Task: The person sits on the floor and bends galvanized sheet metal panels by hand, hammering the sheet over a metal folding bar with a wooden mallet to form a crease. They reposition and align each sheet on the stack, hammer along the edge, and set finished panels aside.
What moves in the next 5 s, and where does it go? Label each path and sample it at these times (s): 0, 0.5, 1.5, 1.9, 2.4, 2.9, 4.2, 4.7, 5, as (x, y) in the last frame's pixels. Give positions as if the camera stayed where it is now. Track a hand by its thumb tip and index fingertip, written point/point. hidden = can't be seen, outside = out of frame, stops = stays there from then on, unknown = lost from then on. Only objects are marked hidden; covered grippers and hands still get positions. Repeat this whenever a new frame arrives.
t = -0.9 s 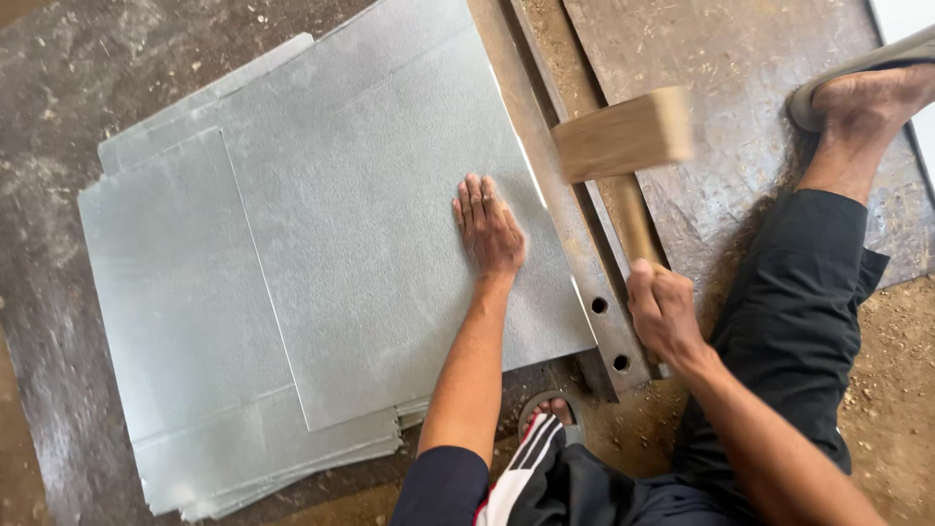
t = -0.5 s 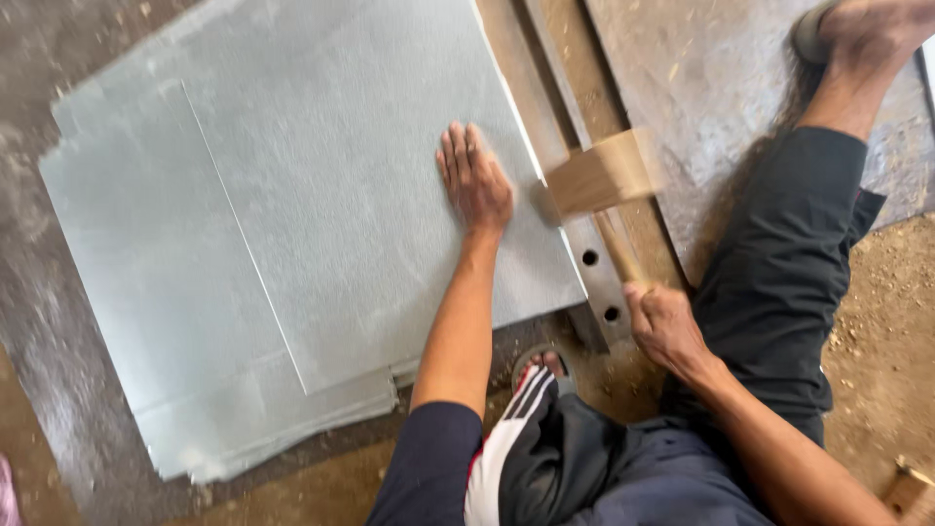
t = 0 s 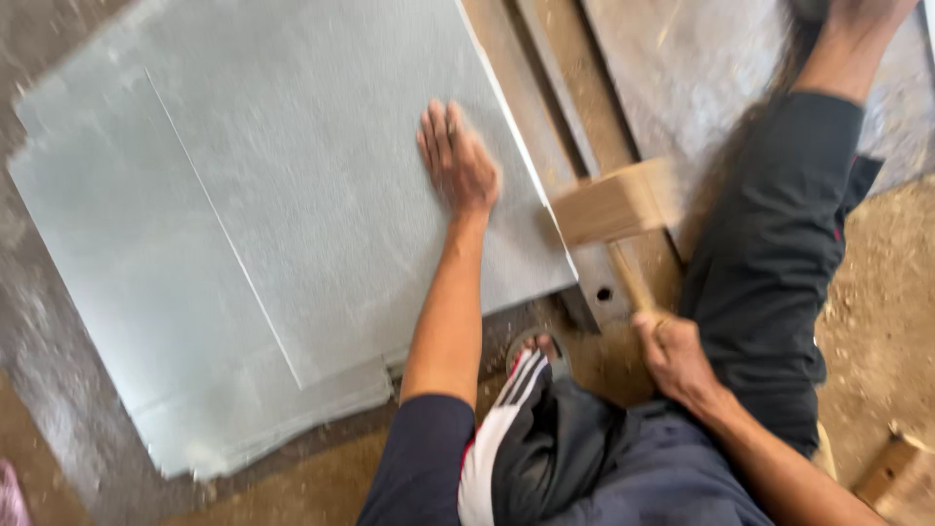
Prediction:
wooden mallet: (614, 219) (617, 161) (650, 8) (572, 5) (569, 75) (596, 167) (651, 199) (627, 145) (636, 109)
right hand: (655, 310)/(657, 341) (635, 259)/(633, 290) (610, 123)/(598, 159) (588, 104)/(584, 138) (606, 164)/(600, 194) (639, 241)/(633, 272) (669, 287)/(663, 319) (646, 235)/(640, 269) (644, 203)/(634, 237)

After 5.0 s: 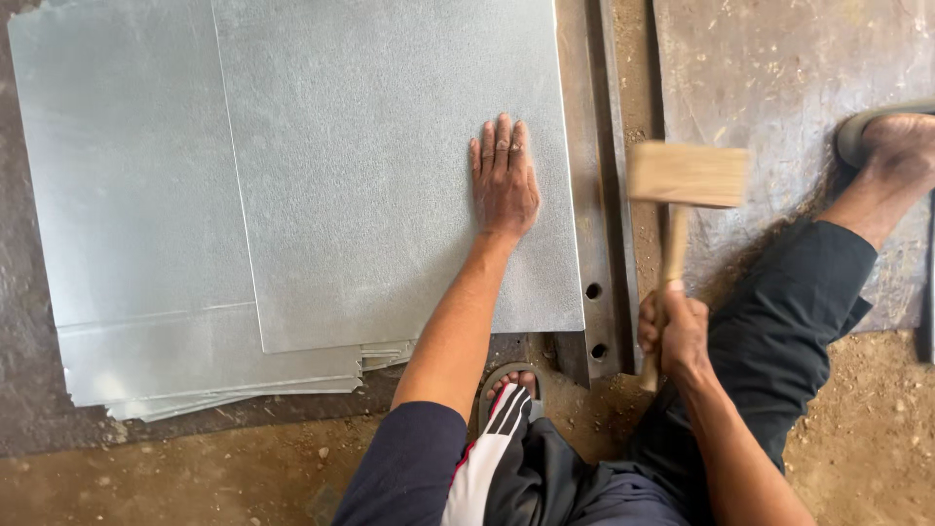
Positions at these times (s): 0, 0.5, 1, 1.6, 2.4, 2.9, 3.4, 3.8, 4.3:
wooden mallet: (682, 197) (658, 159) (621, 113) (641, 135) hidden hidden hidden (683, 164) (628, 40)
galvanized metal sheet: (402, 153) (401, 145) (399, 136) (409, 138) (397, 149) (417, 203) (407, 191) (408, 205) (412, 182)
left hand: (524, 159)/(519, 122) (524, 156)/(517, 119) (524, 152)/(515, 116) (520, 141)/(510, 104) (443, 301)/(453, 303) (461, 378)/(462, 403) (512, 261)/(509, 238) (573, 93)/(513, 21) (572, 77)/(522, 8)
right hand: (663, 285)/(644, 313) (649, 254)/(637, 278) (642, 202)/(634, 225) (641, 231)/(635, 257) (525, 169)/(520, 201) unknown

